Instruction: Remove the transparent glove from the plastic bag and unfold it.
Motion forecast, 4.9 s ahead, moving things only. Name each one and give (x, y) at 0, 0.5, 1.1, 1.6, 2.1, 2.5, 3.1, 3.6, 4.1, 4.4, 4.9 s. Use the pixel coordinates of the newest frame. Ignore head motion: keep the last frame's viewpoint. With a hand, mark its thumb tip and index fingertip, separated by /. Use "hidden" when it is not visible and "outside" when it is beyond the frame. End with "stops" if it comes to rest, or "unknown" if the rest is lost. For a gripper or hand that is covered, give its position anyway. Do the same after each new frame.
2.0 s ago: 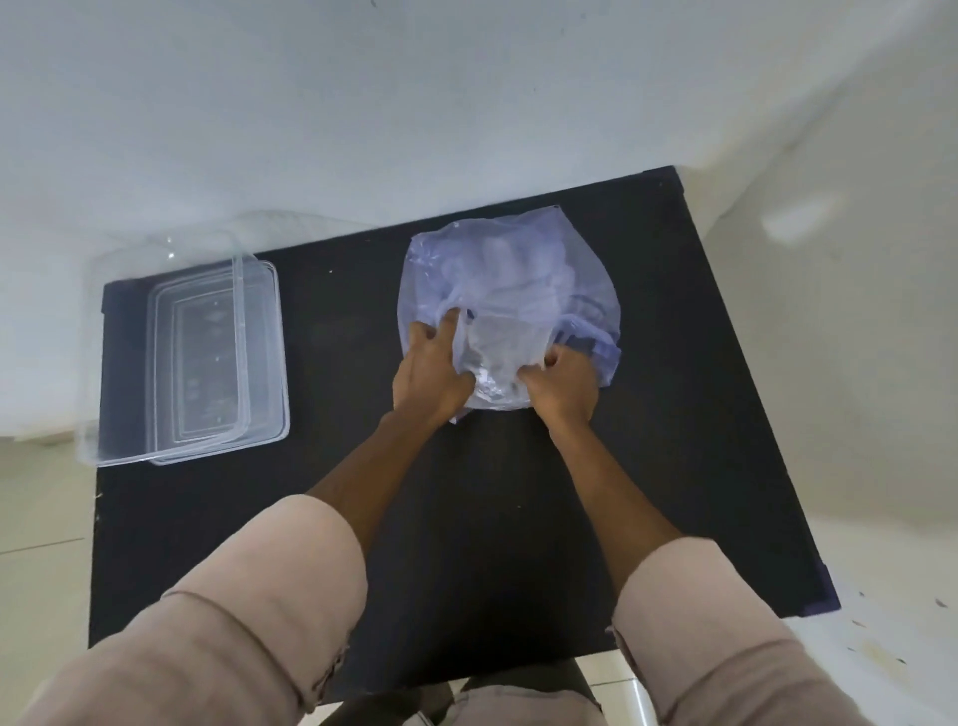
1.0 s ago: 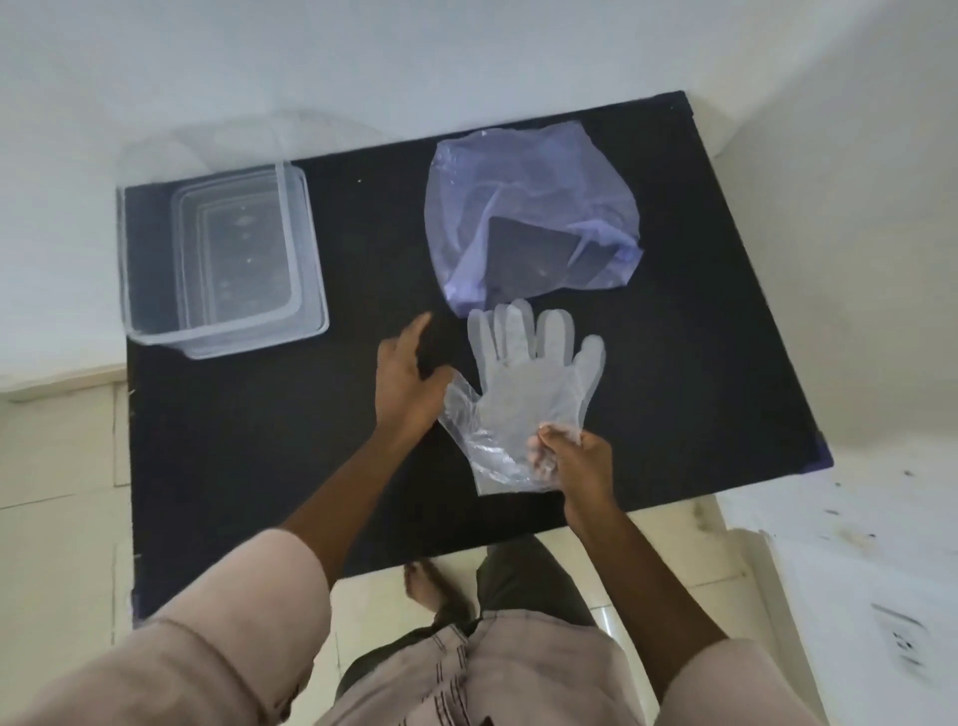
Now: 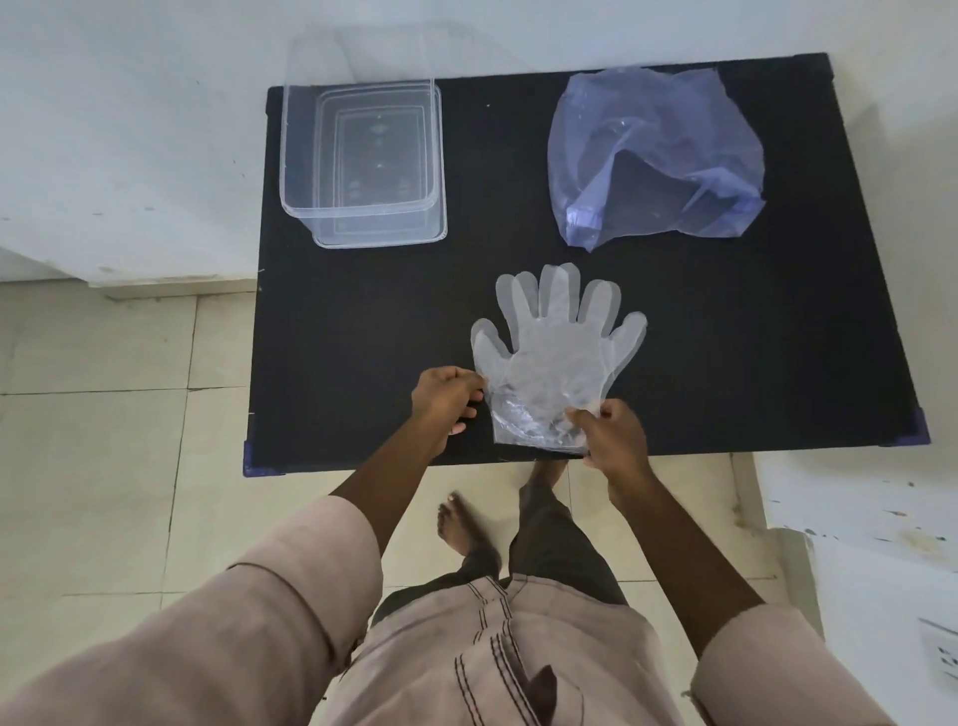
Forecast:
transparent plastic glove: (557, 359) (565, 346) (571, 337) (564, 340) (564, 341) (562, 342) (554, 345) (554, 345) (551, 348) (550, 350) (584, 327)
transparent plastic glove: (554, 359) (562, 349) (567, 340) (559, 343) (558, 344) (555, 347) (546, 353) (543, 357) (541, 358) (537, 365) (538, 379)
left hand: (480, 378)/(481, 385) (500, 346)/(503, 355) (503, 362)/(506, 382) (502, 373)/(510, 386) (497, 360)/(506, 384) (497, 382)/(506, 389) (516, 424)/(512, 389) (510, 463)/(496, 404) stops
right hand: (569, 406)/(586, 408) (493, 432)/(538, 373) (530, 383)/(539, 394) (529, 382)/(540, 389) (537, 375)/(541, 385) (543, 374)/(543, 384) (553, 367)/(550, 383) (519, 379)/(542, 376) (530, 378)/(537, 386) (556, 358)/(564, 365) (632, 279)/(629, 286)

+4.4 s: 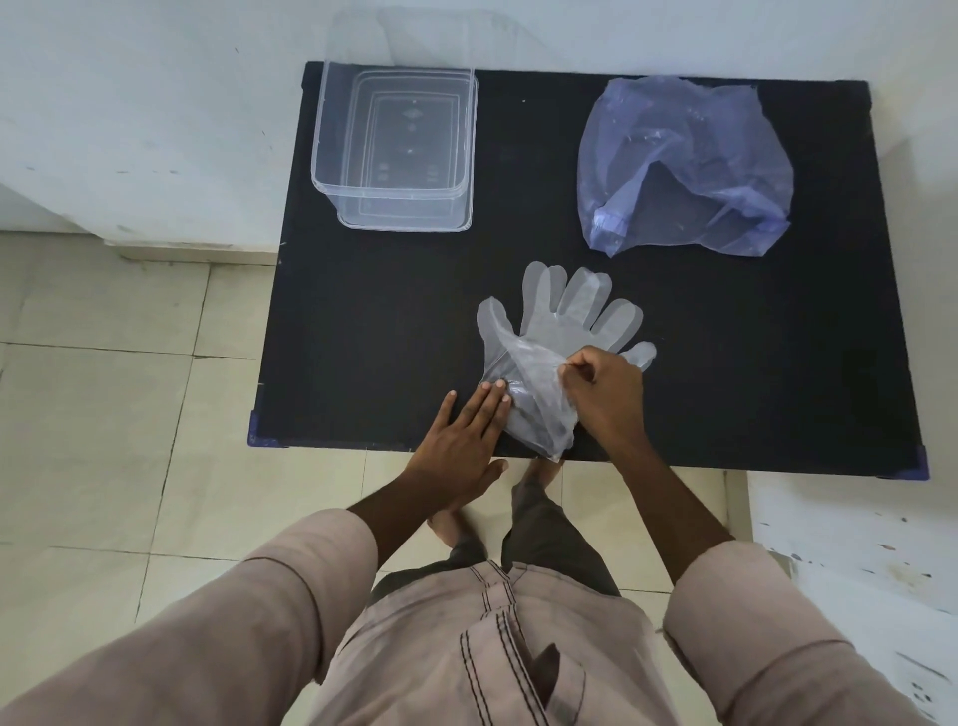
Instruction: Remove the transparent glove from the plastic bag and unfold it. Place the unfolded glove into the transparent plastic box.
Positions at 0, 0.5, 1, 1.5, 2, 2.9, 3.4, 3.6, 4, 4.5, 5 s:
transparent plastic glove: (563, 350) (599, 330) (669, 264) (725, 220) (774, 181) (909, 134) (889, 105) (867, 116) (840, 136) (870, 93) (806, 109)
left hand: (512, 458)/(507, 395) (508, 457)/(507, 393) (506, 460)/(508, 394) (500, 459)/(507, 392) (537, 404)/(545, 372) (916, 32)/(871, 54) (785, 57)/outside (821, 3)/(759, 32) (638, 166)/(666, 117) (799, 3)/outside outside
right hand: (568, 359)/(575, 367) (653, 287)/(648, 294) (753, 183)/(751, 196) (879, 87)/(847, 98) (929, 72)/(895, 89) outside outside outside outside outside outside

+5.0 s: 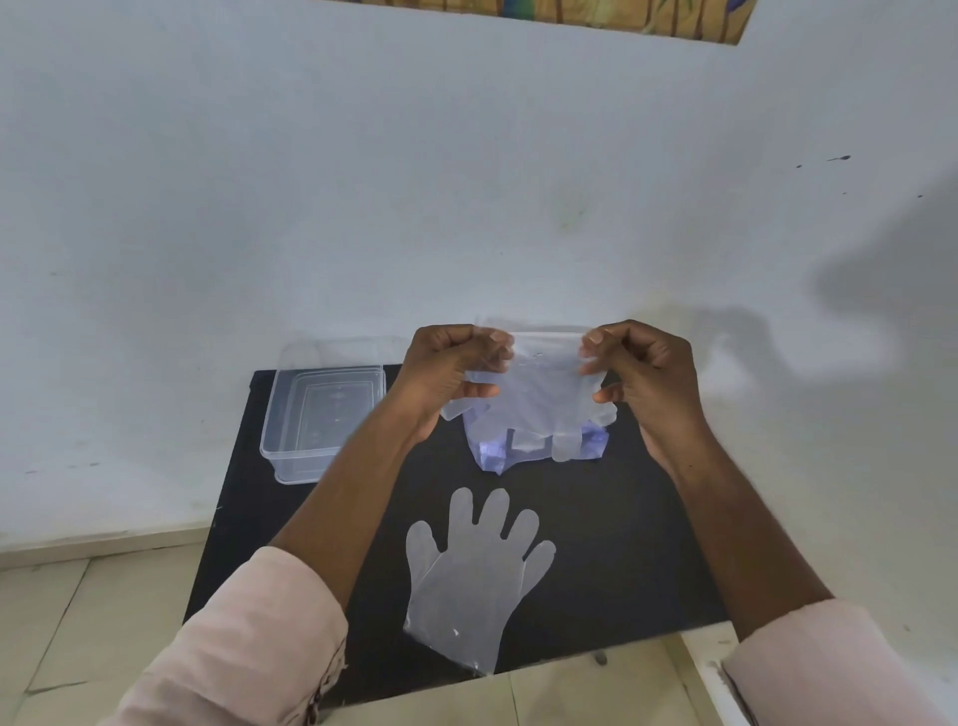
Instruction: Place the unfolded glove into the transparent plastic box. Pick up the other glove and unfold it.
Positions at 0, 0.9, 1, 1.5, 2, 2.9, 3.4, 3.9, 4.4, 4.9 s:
transparent plastic glove: (539, 386) (423, 405) (404, 396) (359, 344) (325, 275) (334, 387) (336, 408) (331, 415) stops
left hand: (504, 335)/(511, 344) (375, 346)/(383, 355) (359, 339)/(367, 348) (322, 280)/(328, 286) (290, 244)/(296, 246) (316, 429)/(314, 434) (322, 440)/(310, 453) (326, 412)/(332, 406) (386, 458)/(396, 455) (420, 581)/(431, 578)
right hand: (593, 334)/(587, 342) (457, 352)/(452, 359) (441, 345)/(432, 351) (392, 285)/(381, 282) (366, 254)/(357, 254) (354, 408)/(356, 413) (365, 429)/(369, 440) (360, 388)/(356, 377) (413, 453)/(403, 452) (482, 591)/(476, 589)

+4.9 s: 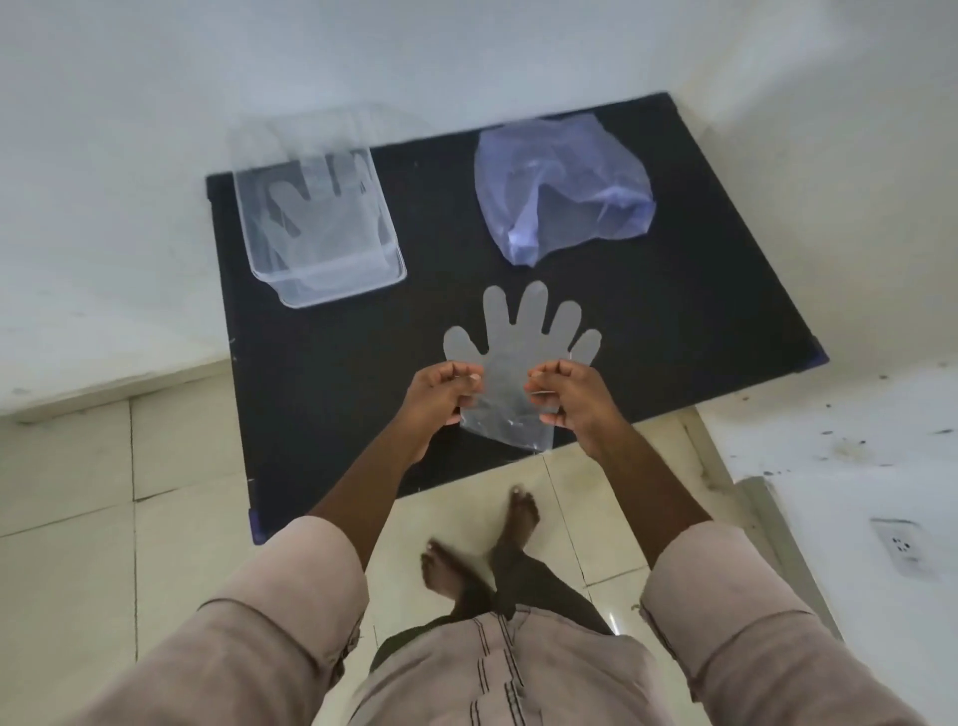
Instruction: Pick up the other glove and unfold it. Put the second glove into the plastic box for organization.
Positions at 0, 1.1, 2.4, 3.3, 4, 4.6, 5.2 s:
transparent plastic glove: (516, 371) (520, 354) (558, 312) (467, 273) (300, 123) (293, 132) (333, 209)
left hand: (474, 384)/(484, 379) (483, 434)/(471, 395) (499, 270)/(499, 256) (382, 207)/(397, 221) (201, 6)/(215, 11) (245, 117)/(249, 105) (307, 238)/(308, 238)
right hand: (539, 384)/(533, 384) (556, 389)/(558, 389) (573, 214)/(566, 226) (462, 169)/(457, 184) outside (297, 76)/(303, 90) (339, 212)/(345, 217)

